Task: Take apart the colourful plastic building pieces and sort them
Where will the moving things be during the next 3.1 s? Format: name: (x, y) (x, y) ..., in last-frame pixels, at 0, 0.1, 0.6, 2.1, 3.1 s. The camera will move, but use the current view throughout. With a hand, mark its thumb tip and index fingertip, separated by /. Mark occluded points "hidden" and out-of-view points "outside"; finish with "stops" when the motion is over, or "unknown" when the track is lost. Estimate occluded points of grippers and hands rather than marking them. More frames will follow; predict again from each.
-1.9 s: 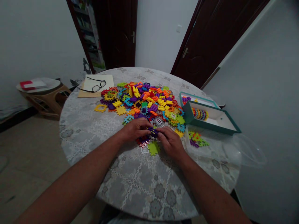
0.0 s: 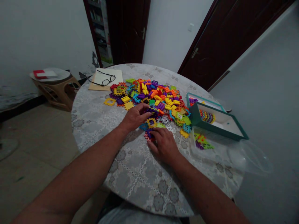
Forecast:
stack of purple and mixed-colour tiles: (153, 113) (153, 114) (158, 124) (157, 131) (160, 130)
red and purple square tile: (149, 135) (152, 133) (166, 125) (159, 132) (161, 130)
left hand: (151, 114)/(150, 110) (152, 115)/(151, 112) (155, 126)/(156, 122) (153, 133)/(160, 125) (154, 129)/(162, 125)
right hand: (149, 142)/(149, 134) (153, 137)/(151, 133) (170, 126)/(168, 124) (164, 135)/(160, 131) (161, 133)/(159, 126)

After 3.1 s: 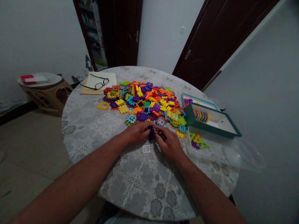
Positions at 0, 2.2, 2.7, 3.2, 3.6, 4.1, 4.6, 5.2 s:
stack of purple and mixed-colour tiles: (154, 133) hidden hidden (211, 118) stops
lime green square tile: (160, 140) (160, 140) (160, 140) (160, 140) (159, 141) (155, 140) (154, 136) (154, 135)
yellow square frame piece: (149, 125) (149, 125) (149, 125) (149, 125) (149, 125) (149, 125) (150, 127) (153, 130)
left hand: (150, 132)/(157, 127) (149, 120)/(148, 120) (149, 121)/(149, 121) (150, 123)/(150, 123) (144, 119)/(147, 118) (145, 128)/(150, 120) (145, 129)/(149, 125) (148, 135)/(153, 133)

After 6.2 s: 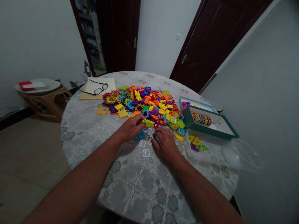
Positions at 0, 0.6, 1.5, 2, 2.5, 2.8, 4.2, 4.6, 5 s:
lime green square tile: (149, 124) (155, 137) (154, 138) (153, 138) (153, 136) (155, 137) hidden hidden (213, 122)
yellow square frame piece: (148, 122) (155, 135) (154, 136) (154, 136) (154, 135) (156, 135) hidden hidden hidden
left hand: (146, 125)/(145, 124) (150, 136)/(153, 132) (149, 138)/(153, 135) (148, 138)/(155, 128) (150, 138)/(157, 132) (152, 136)/(157, 130) (150, 128)/(151, 127) (150, 128)/(151, 127) (143, 119)/(144, 118)
right hand: (153, 139)/(152, 137) (161, 137)/(158, 137) (166, 133)/(163, 132) (160, 137)/(157, 139) (155, 140)/(153, 135) (156, 139)/(155, 135) unknown

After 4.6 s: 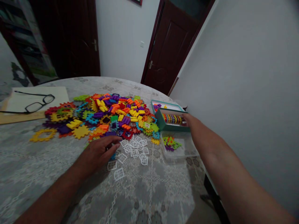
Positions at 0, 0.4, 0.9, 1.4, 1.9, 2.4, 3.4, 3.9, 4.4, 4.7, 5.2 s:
yellow gear piece: (81, 131) (81, 131) (80, 134) (99, 133) (115, 133) (124, 136) (126, 144) (126, 143) (125, 146) hidden hidden
orange square tile: (99, 131) (99, 131) (99, 131) (103, 133) (116, 134) (125, 137) (126, 146) (126, 144) (125, 148) hidden hidden
teal square tile: (90, 150) (90, 150) (90, 150) (90, 150) (90, 150) (90, 150) (90, 150) (116, 166) (129, 149) (130, 151) (122, 142)
left hand: (120, 144)/(122, 141) (110, 135)/(111, 133) (82, 131)/(85, 123) (103, 138)/(100, 132) (122, 137)/(120, 127) (125, 139)/(125, 132) (126, 147)/(131, 135) (121, 148)/(131, 137) (122, 146)/(131, 136) (127, 145)/(135, 137) (120, 139)/(125, 124)

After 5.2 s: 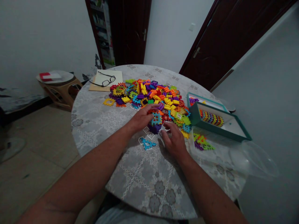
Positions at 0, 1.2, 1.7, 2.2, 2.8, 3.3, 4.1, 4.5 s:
teal square tile: (156, 119) (153, 115) (163, 126) (162, 128) (156, 118) (168, 130) (166, 132) (166, 134)
purple square tile: (155, 128) (153, 126) (162, 134) (158, 141) (157, 142) (167, 133) (166, 135) (166, 136)
left hand: (154, 117)/(160, 107) (151, 114)/(155, 106) (157, 123)/(163, 120) (158, 126)/(165, 122) (154, 117)/(158, 111) (161, 131)/(169, 128) (163, 127)/(168, 120) (162, 131)/(170, 119)
right hand: (163, 130)/(162, 124) (153, 133)/(154, 126) (165, 131)/(163, 136) (161, 138)/(160, 136) (157, 142)/(157, 138) (167, 133)/(167, 131) (163, 138)/(162, 128) (161, 138)/(161, 126)

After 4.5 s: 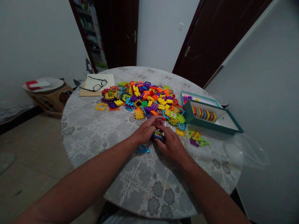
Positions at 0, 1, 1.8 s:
left hand: (156, 131)/(164, 119) (157, 129)/(165, 120) (157, 125)/(163, 119)
right hand: (157, 139)/(155, 127) (157, 140)/(154, 132) (158, 139)/(156, 134)

